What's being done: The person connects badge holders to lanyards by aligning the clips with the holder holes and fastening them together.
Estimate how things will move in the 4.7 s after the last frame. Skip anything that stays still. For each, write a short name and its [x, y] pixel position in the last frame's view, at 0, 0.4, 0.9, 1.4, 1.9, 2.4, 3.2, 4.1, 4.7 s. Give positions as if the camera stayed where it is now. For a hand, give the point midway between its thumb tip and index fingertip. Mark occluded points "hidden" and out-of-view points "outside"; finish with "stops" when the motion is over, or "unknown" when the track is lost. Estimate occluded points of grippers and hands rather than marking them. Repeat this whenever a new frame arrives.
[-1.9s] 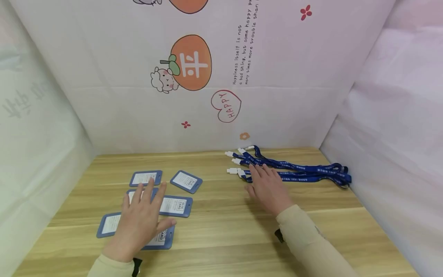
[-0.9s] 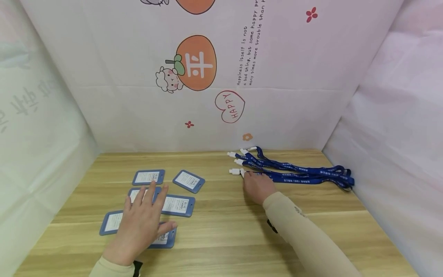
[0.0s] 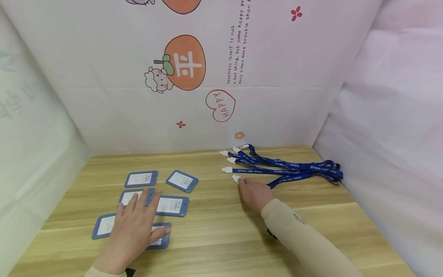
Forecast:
blue lanyard with white clip: [290, 180] [290, 183] [290, 187] [290, 192] [291, 200] [291, 203] [287, 210] [280, 215] [275, 216]
left hand: [170, 210] [170, 212] [170, 214] [169, 216] [168, 220] [166, 222] [168, 223] [163, 234] [163, 235]

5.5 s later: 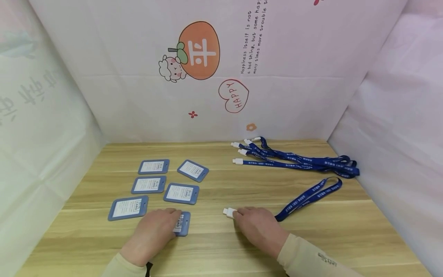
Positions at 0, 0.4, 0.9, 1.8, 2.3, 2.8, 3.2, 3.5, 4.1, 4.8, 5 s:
blue badge holder: [173, 223] [176, 223] [180, 226] [190, 230] [193, 231] [198, 230] [200, 231] [201, 232] [202, 232] [202, 236] [202, 237]
left hand: [181, 227] [184, 228] [188, 231] [198, 234] [202, 235] [206, 234] [209, 235] [209, 235] [210, 236] [209, 239] [209, 240]
right hand: [241, 219] [241, 221] [242, 225] [238, 226] [234, 228] [233, 229] [233, 231] [233, 231] [231, 233] [230, 238] [231, 239]

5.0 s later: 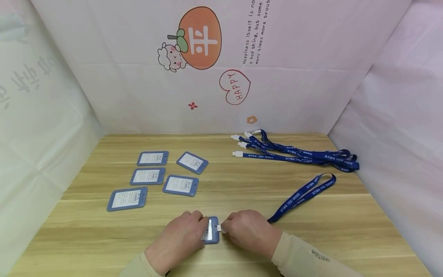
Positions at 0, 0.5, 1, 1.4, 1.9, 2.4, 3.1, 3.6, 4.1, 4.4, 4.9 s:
blue badge holder: [201, 230] [202, 232] [203, 235] [204, 238] [204, 241] [205, 246] stops
blue lanyard with white clip: [279, 214] [279, 216] [280, 218] [280, 221] [281, 224] [283, 227] stops
left hand: [208, 232] [208, 234] [209, 236] [211, 240] [212, 246] [213, 251] stops
right hand: [229, 232] [230, 235] [231, 238] [231, 241] [233, 244] [232, 250] [231, 255] [230, 257] [230, 257] [230, 256] [231, 252]

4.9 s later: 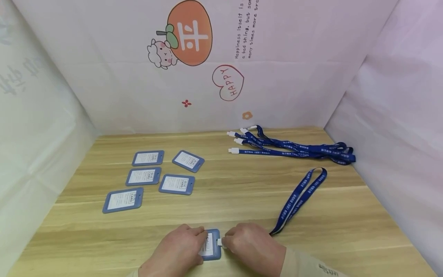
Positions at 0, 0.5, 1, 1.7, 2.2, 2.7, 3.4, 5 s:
blue lanyard with white clip: [279, 225] [277, 224] [277, 225] [283, 223] [287, 224] [296, 230] [297, 235] [302, 239]
right hand: [227, 250] [227, 248] [227, 248] [239, 246] [257, 245] [277, 238] [311, 223] [347, 217]

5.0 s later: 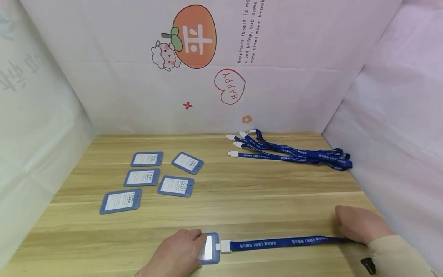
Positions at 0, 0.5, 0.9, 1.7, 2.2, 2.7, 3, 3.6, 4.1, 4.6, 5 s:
right hand: [345, 222] [312, 202] [282, 185] [249, 160] [240, 154] [237, 155] [237, 156] [239, 162] [240, 167] [240, 170] [240, 173]

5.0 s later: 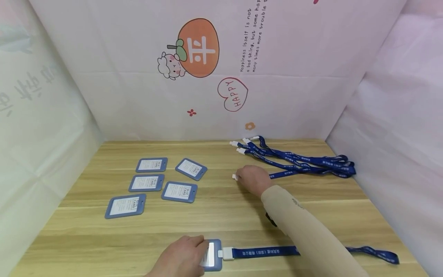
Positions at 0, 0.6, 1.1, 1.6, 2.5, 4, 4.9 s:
blue lanyard with white clip: [293, 172] [293, 175] [292, 180] [291, 184] [290, 191] [288, 196] [288, 199]
right hand: [243, 179] [242, 185] [241, 192] [240, 196] [236, 205] [232, 212] [231, 219]

